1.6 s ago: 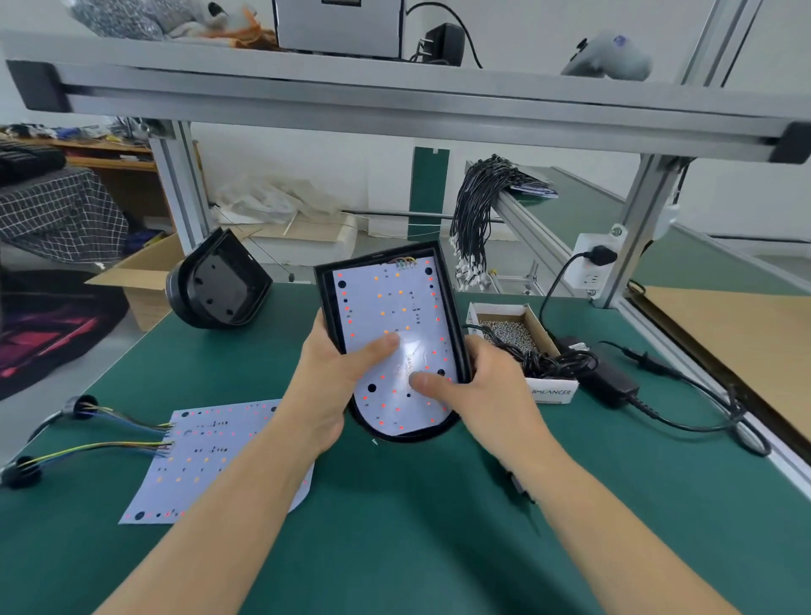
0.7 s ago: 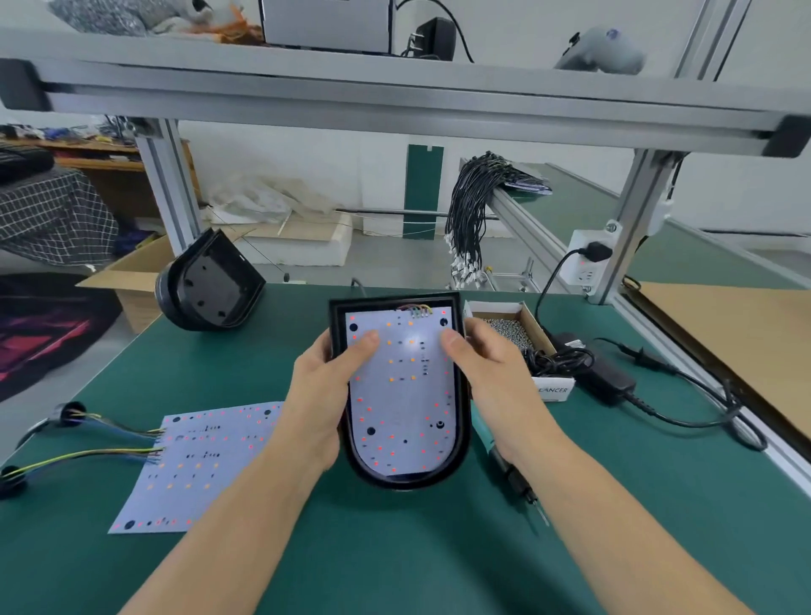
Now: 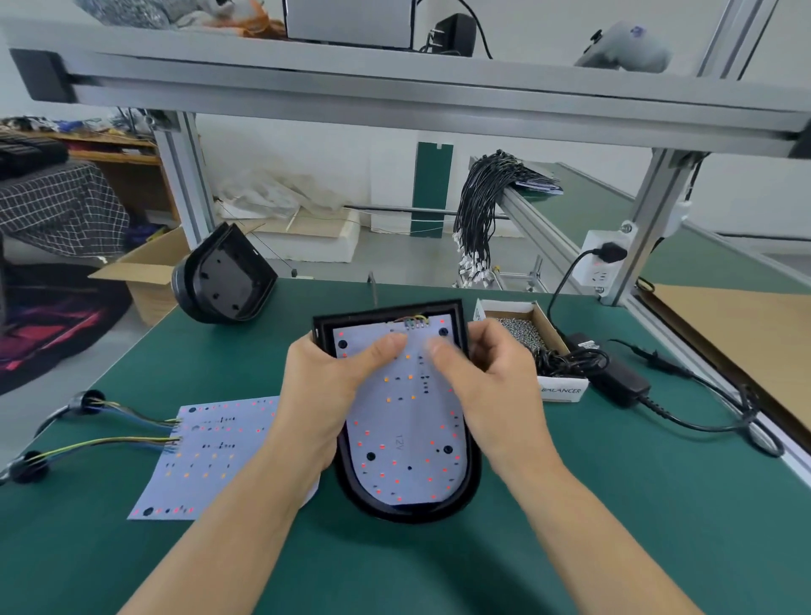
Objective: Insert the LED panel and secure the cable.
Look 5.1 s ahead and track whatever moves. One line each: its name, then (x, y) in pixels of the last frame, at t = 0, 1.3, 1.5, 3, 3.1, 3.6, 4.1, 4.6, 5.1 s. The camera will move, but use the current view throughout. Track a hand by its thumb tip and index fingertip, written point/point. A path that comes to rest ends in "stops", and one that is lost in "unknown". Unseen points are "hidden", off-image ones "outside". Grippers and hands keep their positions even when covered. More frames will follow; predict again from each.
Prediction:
black housing with white LED panel and cable: (402, 411) (420, 415) (412, 408) (431, 430) (429, 426) (410, 424) (413, 428) (406, 428) (396, 421)
left hand: (407, 343)/(397, 328) (424, 392)/(432, 362) (419, 381)/(422, 352) (438, 381)/(445, 303) (435, 383)/(446, 314) (418, 406)/(427, 340) (422, 413)/(391, 383) (413, 405)/(385, 382) (404, 398)/(409, 349)
right hand: (425, 338)/(441, 347) (421, 303)/(415, 323) (425, 301)/(413, 316) (426, 267)/(428, 299) (428, 266)/(427, 298) (445, 269)/(421, 292) (427, 353)/(397, 359) (422, 370)/(394, 363) (398, 350)/(406, 349)

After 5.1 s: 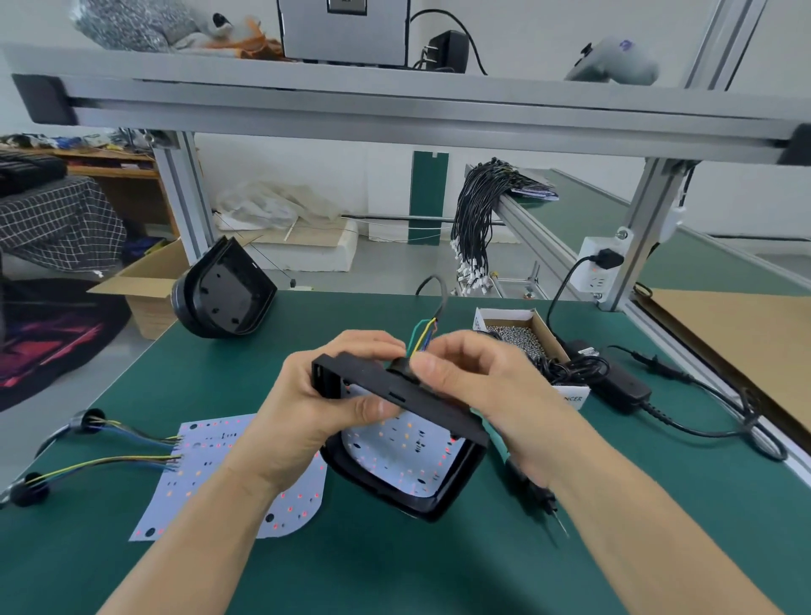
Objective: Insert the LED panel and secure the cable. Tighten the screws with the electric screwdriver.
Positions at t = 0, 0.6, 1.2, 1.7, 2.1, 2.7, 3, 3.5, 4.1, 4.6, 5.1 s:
black housing with white LED panel and cable: (399, 436) (405, 433) (402, 422) (416, 428) (424, 444) (430, 447) (449, 450) stops
teal electric screwdriver: (527, 486) (527, 486) (527, 486) (527, 486) (527, 486) (610, 291) (717, 279) (782, 284) outside (741, 242) (729, 252)
small silver screw: hidden hidden hidden hidden hidden hidden hidden hidden (521, 348) (493, 361) (489, 363)
left hand: (406, 413)/(410, 363) (409, 405)/(406, 366) (399, 375)/(391, 344) (402, 368)/(393, 374) (400, 393)/(384, 394) (405, 396)/(358, 356) (463, 348)/(453, 321) (505, 352)/(514, 362) (524, 354)/(525, 357) (491, 370)/(498, 371) (486, 375)/(494, 378)
right hand: (400, 365)/(407, 363) (423, 413)/(402, 378) (406, 379)/(392, 341) (441, 423)/(428, 390) (500, 397)/(512, 401) (547, 316)/(550, 311) (630, 303)/(649, 290) (660, 312)/(681, 302) (699, 267)/(732, 287) (632, 230)/(668, 262) (616, 240)/(649, 274)

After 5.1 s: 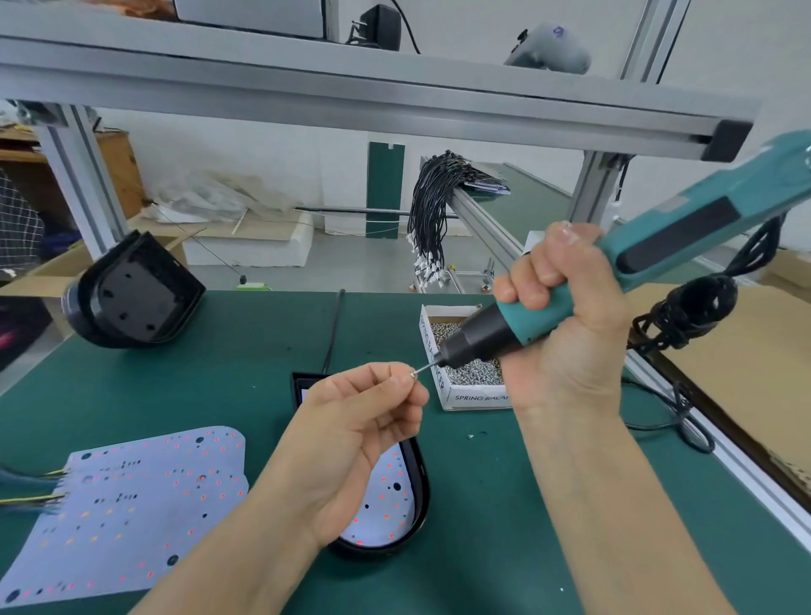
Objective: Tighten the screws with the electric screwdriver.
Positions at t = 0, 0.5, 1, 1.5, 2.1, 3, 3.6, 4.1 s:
black housing with white LED panel and cable: (378, 482) (378, 482) (378, 482) (357, 460) (355, 459) (354, 459) (366, 468) (366, 468)
teal electric screwdriver: (627, 260) (601, 279) (589, 286) (494, 316) (483, 318) (459, 302) (586, 279) (682, 300)
small silver screw: (414, 373) (406, 370) (412, 368) (385, 404) (384, 409) (382, 408) hidden hidden
left hand: (411, 386)/(419, 389) (398, 374)/(413, 379) (328, 364)/(315, 324) (344, 425)/(329, 410) (339, 428)/(328, 413) (344, 426)/(330, 409) (345, 385)/(296, 344) (464, 360)/(472, 370)
right hand: (540, 237)/(572, 274) (525, 255)/(555, 288) (522, 259)/(549, 290) (437, 307)/(457, 325) (431, 315)/(447, 325) (419, 315)/(427, 320) (604, 263)/(555, 275) (636, 268)/(635, 298)

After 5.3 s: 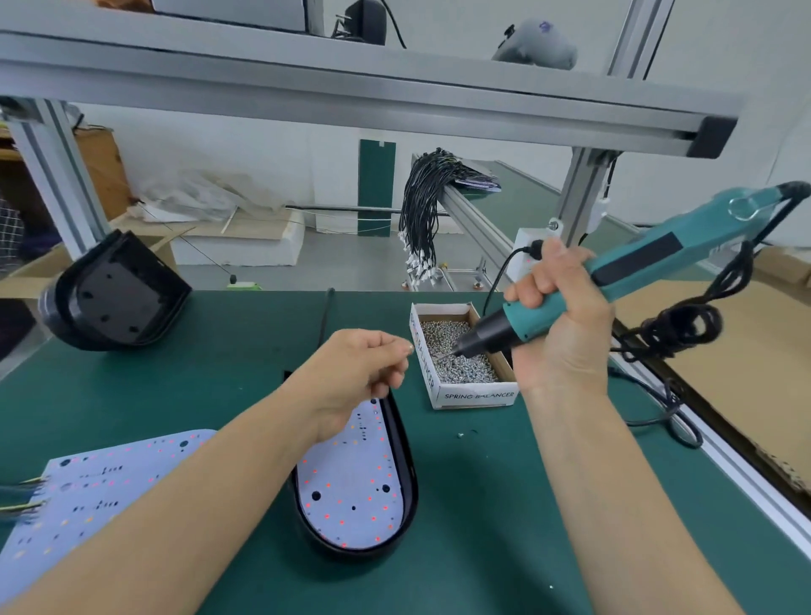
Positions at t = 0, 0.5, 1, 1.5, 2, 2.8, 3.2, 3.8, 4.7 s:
teal electric screwdriver: (611, 273) (575, 269) (566, 276) (567, 270) (560, 274) (558, 278) (558, 277) (525, 309) (448, 319)
small silver screw: (412, 347) (394, 362) (393, 363) (385, 364) (376, 359) (370, 369) (374, 371) (359, 370) (320, 403)
left hand: (408, 348)/(409, 361) (396, 374)/(398, 374) (391, 366)/(394, 366) (388, 372)/(390, 376) (380, 369)/(385, 372) (366, 380)/(349, 358) (368, 382)/(350, 360) (354, 379)/(339, 356) (326, 439)/(317, 432)
right hand: (538, 245)/(567, 280) (503, 238)/(528, 272) (495, 246)/(522, 283) (493, 243)/(521, 278) (492, 241)/(518, 277) (493, 243)/(514, 280) (489, 246)/(517, 290) (477, 270)/(491, 302) (396, 296)/(423, 324)

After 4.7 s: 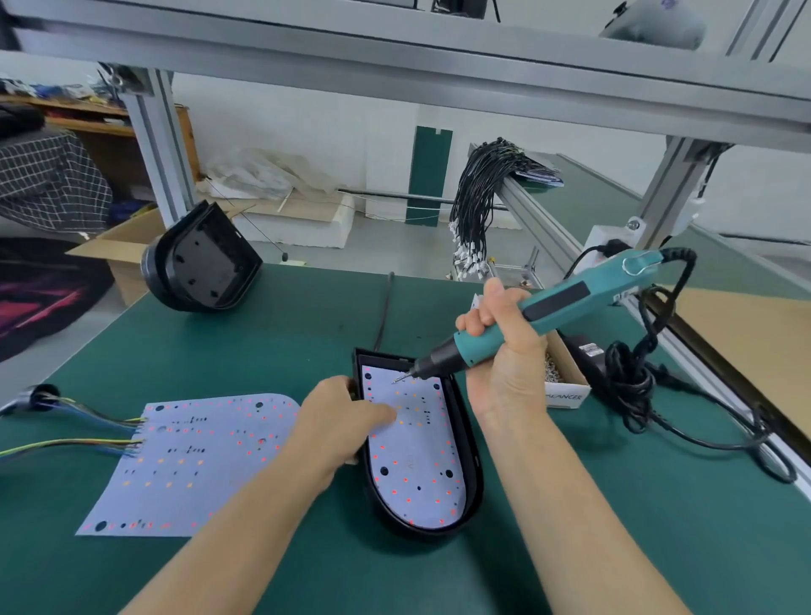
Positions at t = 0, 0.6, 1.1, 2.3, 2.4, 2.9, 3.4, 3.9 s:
teal electric screwdriver: (535, 312) (495, 307) (472, 281) (758, 320) (766, 324) (788, 329) (768, 314) (690, 284)
small silver screw: (397, 382) (372, 387) (367, 387) hidden hidden hidden hidden hidden
left hand: (395, 418)/(383, 410) (385, 423)/(379, 402) (386, 423)/(381, 402) (506, 346)/(510, 357) (499, 347)/(503, 360) (507, 346)/(509, 360) (518, 352)/(511, 342) (447, 368)/(447, 368)
right hand: (482, 283)/(507, 314) (439, 286)/(465, 312) (438, 265)/(442, 285) (755, 265)/(719, 301) (755, 268)/(726, 300) (768, 275)/(750, 306) (773, 257)/(726, 296) (703, 239)/(636, 269)

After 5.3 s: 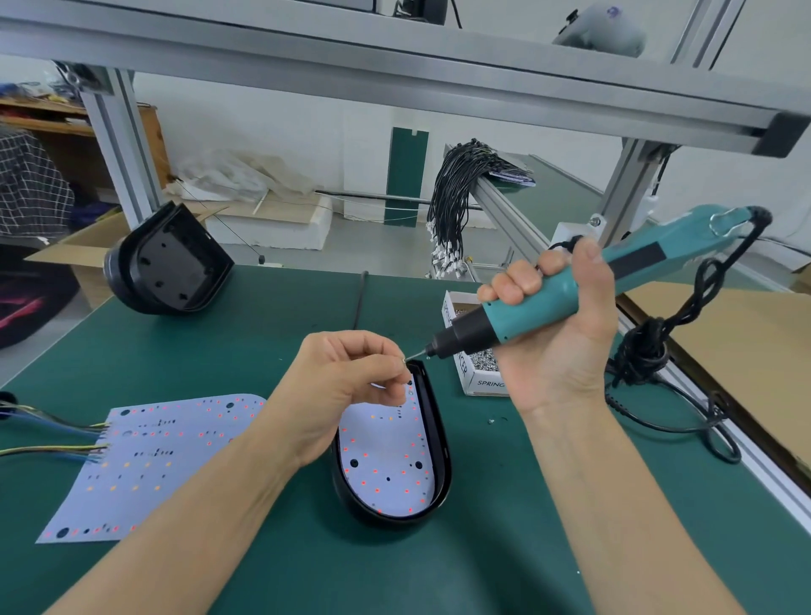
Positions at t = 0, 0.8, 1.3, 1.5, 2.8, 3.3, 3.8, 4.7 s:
black housing with white LED panel and cable: (388, 441) (388, 441) (388, 434) (387, 434) (388, 433) (388, 434) (338, 341) (453, 409)
teal electric screwdriver: (585, 281) (585, 323) (528, 380) (527, 377) (483, 348) (477, 340) (465, 395) hidden
small silver screw: (405, 360) (414, 391) (394, 482) (393, 476) (388, 484) hidden hidden hidden
left hand: (403, 370)/(407, 376) (351, 337)/(308, 312) (372, 434)/(359, 407) (372, 433)/(358, 405) (373, 429)/(353, 398) (372, 428)/(356, 398) (327, 345)/(318, 295) (334, 240)/(413, 293)
right hand: (590, 242)/(554, 273) (587, 285)/(552, 311) (513, 361)/(501, 375) (508, 356)/(499, 372) (453, 352)/(451, 355) (456, 369)/(436, 356) (428, 395)/(454, 381) (462, 410)/(454, 373)

